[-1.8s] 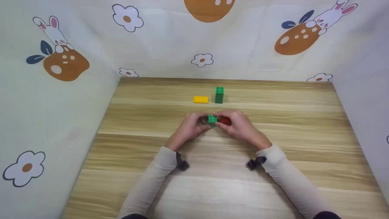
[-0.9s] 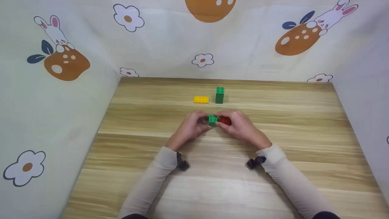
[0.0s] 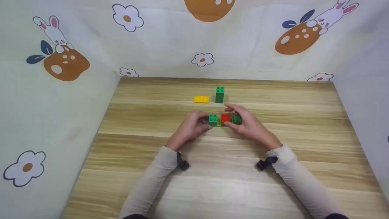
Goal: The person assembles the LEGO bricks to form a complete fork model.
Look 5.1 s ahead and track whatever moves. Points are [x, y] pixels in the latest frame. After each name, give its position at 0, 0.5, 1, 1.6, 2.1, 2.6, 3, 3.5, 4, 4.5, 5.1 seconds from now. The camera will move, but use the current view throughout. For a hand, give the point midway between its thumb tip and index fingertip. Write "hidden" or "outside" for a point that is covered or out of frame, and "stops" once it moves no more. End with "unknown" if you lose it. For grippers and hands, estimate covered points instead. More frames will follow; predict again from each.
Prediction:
lime LEGO plate with green and red bricks: [226, 120] [225, 121] [226, 121] [225, 121] [225, 121] [225, 120] [226, 119] [229, 112] [231, 111] [230, 112] [228, 115]
flat yellow LEGO plate: [202, 99] [202, 99] [202, 99] [202, 99] [203, 98] [203, 103] [207, 107] [216, 116] [225, 122] stops
left hand: [209, 125] [209, 126] [208, 123] [195, 101] [198, 102] [196, 107] [199, 110] [208, 118] [215, 124] [215, 116] [211, 118]
right hand: [222, 116] [234, 124] [233, 125] [233, 125] [234, 124] [235, 126] [234, 125] [238, 119] [240, 117] [240, 117] [238, 120]

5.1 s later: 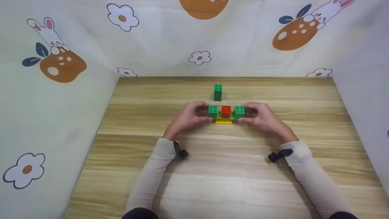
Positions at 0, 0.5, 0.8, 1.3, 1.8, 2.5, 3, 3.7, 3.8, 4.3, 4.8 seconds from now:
left hand: [210, 116] [208, 121] [208, 121] [208, 121] [208, 122] [208, 122] [209, 105] [211, 93] [213, 92] [214, 93] [211, 95]
right hand: [236, 118] [234, 121] [234, 123] [234, 124] [234, 124] [233, 125] [234, 125] [234, 126] [233, 126] [233, 125] [236, 122]

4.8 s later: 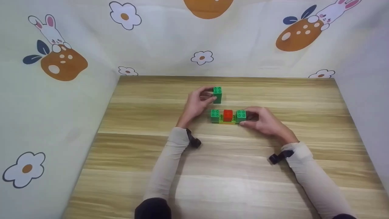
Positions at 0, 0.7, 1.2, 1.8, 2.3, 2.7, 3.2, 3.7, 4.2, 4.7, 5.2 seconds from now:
lime LEGO plate with green and red bricks: [228, 116] [241, 103] [245, 97] [244, 95] [238, 98] [236, 98] [235, 100] stops
flat yellow LEGO plate: [227, 123] [239, 110] [243, 104] [241, 103] [236, 106] [235, 106] [234, 108] stops
tall green LEGO brick stack: [217, 95] [219, 101] [223, 105] [229, 109] [231, 113] stops
left hand: [213, 95] [214, 101] [222, 106] [225, 111] [227, 112] [220, 103] [216, 103] stops
right hand: [237, 123] [251, 110] [255, 104] [253, 103] [248, 103] [248, 104] [247, 106] stops

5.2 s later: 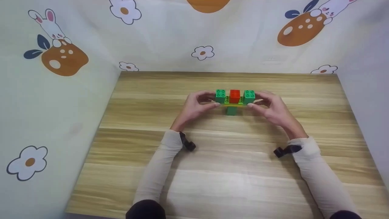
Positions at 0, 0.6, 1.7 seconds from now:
tall green LEGO brick stack: [232, 111] [232, 114] [229, 118]
left hand: [216, 102] [214, 92] [215, 100]

